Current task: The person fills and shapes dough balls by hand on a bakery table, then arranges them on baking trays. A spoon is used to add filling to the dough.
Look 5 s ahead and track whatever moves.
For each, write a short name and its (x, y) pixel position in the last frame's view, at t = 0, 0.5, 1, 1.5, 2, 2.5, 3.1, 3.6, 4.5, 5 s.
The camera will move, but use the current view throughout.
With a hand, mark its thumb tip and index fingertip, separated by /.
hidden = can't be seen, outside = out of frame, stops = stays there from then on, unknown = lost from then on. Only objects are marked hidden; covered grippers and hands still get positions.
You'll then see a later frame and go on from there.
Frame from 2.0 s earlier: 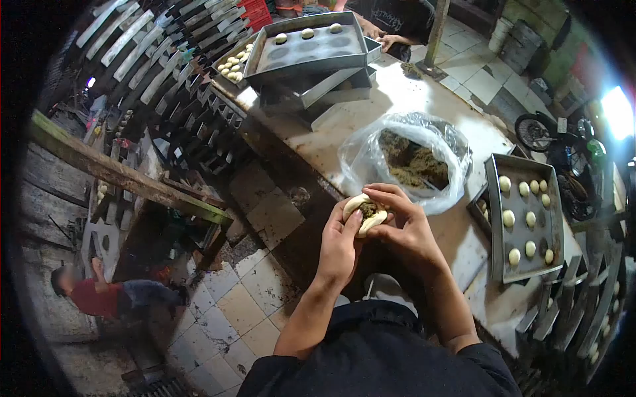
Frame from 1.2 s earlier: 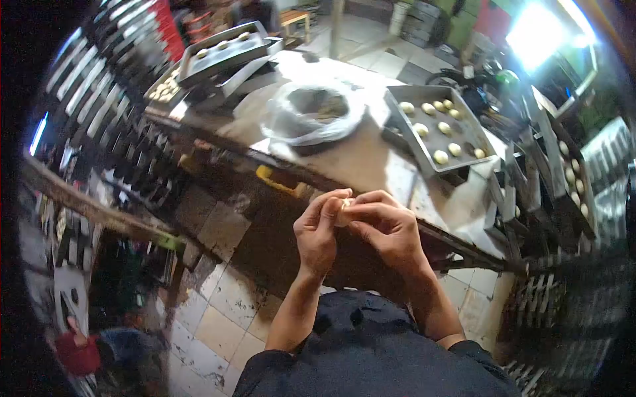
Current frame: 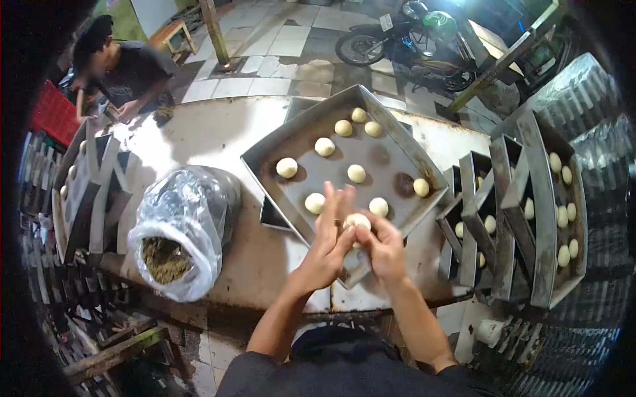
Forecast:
pale dough ball: (421, 187) (418, 185) (267, 312) (150, 336) (106, 295) (136, 290) (148, 272) (158, 367) outside (388, 349)
metal spoon: hidden hidden hidden (175, 263) (185, 251) (178, 258) (168, 268) (186, 269) stops
left hand: (353, 223)/(345, 191) (330, 232)/(339, 222) (254, 311)/(261, 302) (145, 341)/(144, 329) (99, 294)/(101, 286) (120, 296)/(123, 287) (125, 280)/(133, 269) (142, 387)/(142, 372) outside (416, 358)/(414, 351)
right hand: (359, 227)/(356, 213) (417, 189)/(422, 187) (285, 368)/(286, 356) (188, 277)/(186, 267) (181, 259)/(180, 253) (173, 248)/(172, 243) (165, 275)/(166, 275) (164, 391)/(137, 373) outside (413, 358)/(411, 353)

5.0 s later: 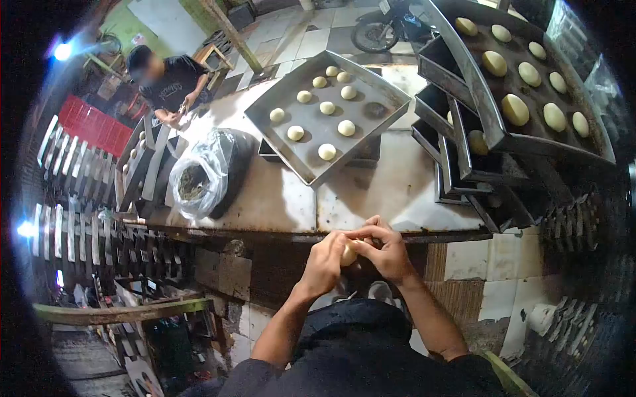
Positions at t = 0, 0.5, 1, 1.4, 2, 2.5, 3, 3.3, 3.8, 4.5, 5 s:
pale dough ball: (348, 253) (361, 190) (371, 139) (377, 107) stops
pale dough ball: (319, 81) (319, 81) (319, 81) (288, 113) (242, 263) (181, 227) (162, 225) (191, 206) (171, 214) (174, 310) (208, 306)
pale dough ball: (332, 71) (332, 71) (335, 73) (317, 110) (405, 181) stops
pale dough ball: (344, 77) (344, 77) (345, 80) (367, 109) (404, 169) stops
metal spoon: (203, 188) (203, 188) (203, 188) (203, 188) (203, 188) (203, 188) (191, 183) (185, 180) (194, 178) hidden hidden
left hand: (345, 235)/(357, 239) (297, 133)/(304, 121) (284, 127)/(284, 118) (275, 111)/(276, 105) (226, 250)/(238, 248) (169, 227)/(176, 221) (153, 222)/(157, 220) (176, 205)/(184, 199) (155, 219)/(162, 210) (156, 325)/(158, 312) (185, 329)/(181, 312)
right hand: (355, 247)/(351, 239) (305, 143)/(304, 140) (322, 80)/(318, 66) (294, 106)/(291, 103) (335, 222)/(342, 215) (197, 192)/(199, 189) (188, 181)/(188, 178) (177, 183)/(177, 182) (194, 177)/(192, 178) (162, 317)/(157, 309) (197, 318)/(190, 311)

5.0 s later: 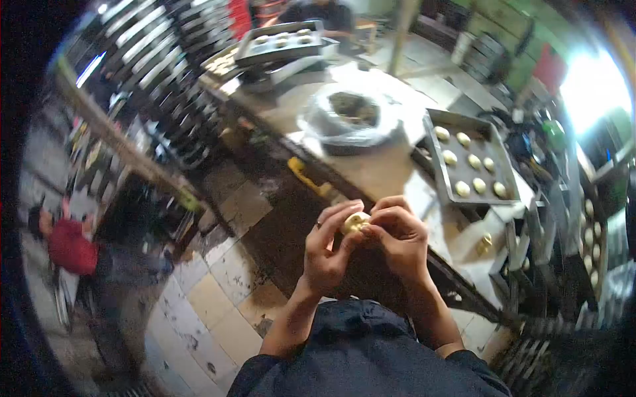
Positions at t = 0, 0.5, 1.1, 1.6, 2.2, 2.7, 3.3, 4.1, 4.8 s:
pale dough ball: (356, 224) (464, 232) (479, 171) (483, 143) stops
gray metal baking tray: (470, 161) (470, 161) (470, 161) (470, 161) (470, 161) (470, 161) (470, 161) (470, 161) (470, 136)
small lump of brown filling: hidden hidden hidden hidden hidden hidden (392, 199) (516, 230) (599, 258)
left hand: (359, 231)/(360, 209) (479, 220)/(478, 225) (483, 147)/(485, 144) (467, 134)/(470, 130) (356, 123)/(352, 123) (340, 102)/(336, 100) (397, 137)/(397, 140) (415, 163)/(416, 166) (396, 161)/(385, 167)
right hand: (365, 229)/(369, 217) (492, 240)/(495, 235) (487, 147)/(478, 145) (486, 137)/(486, 131) (456, 220)/(454, 215) (419, 191)/(418, 188) (400, 141)/(404, 128) (465, 173)/(464, 172) (469, 179)/(462, 174)

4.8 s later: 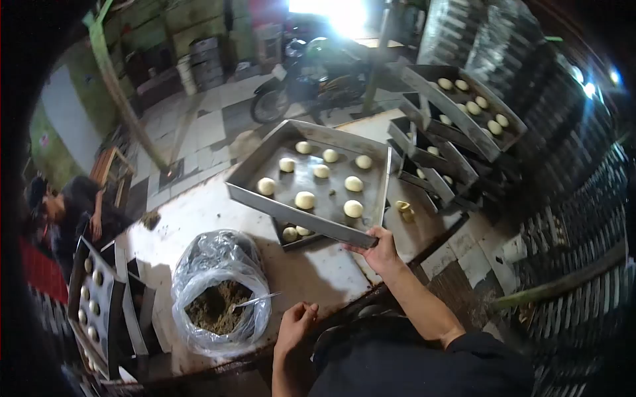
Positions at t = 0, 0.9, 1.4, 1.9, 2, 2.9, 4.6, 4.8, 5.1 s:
pale dough ball: (364, 162) (364, 162) (364, 162) (364, 162) (500, 99) (526, 98) hidden hidden hidden
gray metal baking tray: (313, 182) (470, 56) (492, 99) (480, 104) stops
left hand: (315, 305)/(316, 317) (481, 117)/(456, 114) (504, 155)/(488, 130) (396, 209)/(393, 210) (396, 227)/(393, 227) (465, 245)/(462, 239) (603, 263)/(603, 253) (601, 272)/(601, 264) (593, 307)/(593, 302)
right hand: (371, 228)/(361, 232) (521, 89)/(508, 83) (545, 132)/(530, 128) (515, 95)/(516, 98) (502, 96)/(505, 94) (558, 138)/(555, 134) (505, 379)/(504, 379) (531, 382)/(530, 383) (544, 375)/(542, 374)

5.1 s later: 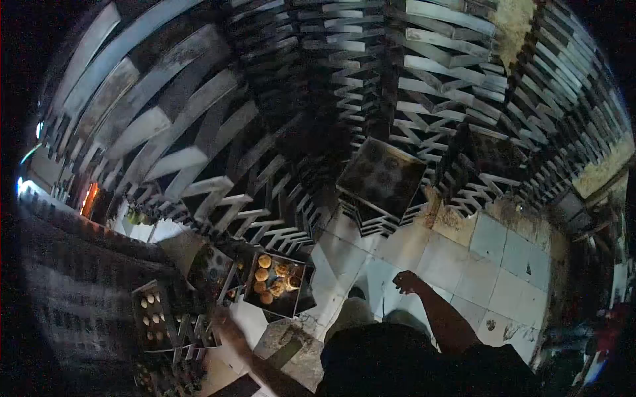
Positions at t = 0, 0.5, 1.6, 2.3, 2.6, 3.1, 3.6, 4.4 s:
dark baking tray with round stains: (381, 178) (381, 178) (376, 285) hidden hidden hidden hidden hidden
left hand: (207, 318)/(197, 315) (383, 272)/(376, 274) outside outside outside unknown
right hand: (395, 278)/(393, 280) (399, 222)/(402, 228) (412, 293)/(414, 294) outside unknown

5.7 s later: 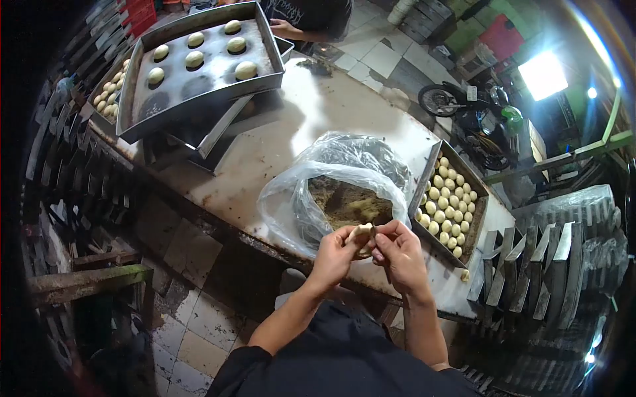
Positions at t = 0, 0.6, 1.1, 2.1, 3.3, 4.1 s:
pale dough ball: (361, 239) (322, 278) (473, 380) (490, 296) (583, 324) (575, 334)
pale dough ball: (464, 275) (464, 275) (464, 275) (464, 275) (465, 275) (494, 312)
left hand: (363, 236)/(366, 231) (300, 273)/(322, 262) (467, 378)/(469, 366) (484, 293)/(483, 289) (468, 281)/(466, 268) (501, 316)/(500, 308)
right hand: (380, 234)/(379, 234) (374, 268)/(370, 252) (468, 384)/(476, 372) (485, 301)/(487, 297) (581, 329)/(586, 322) (530, 354)/(531, 349)

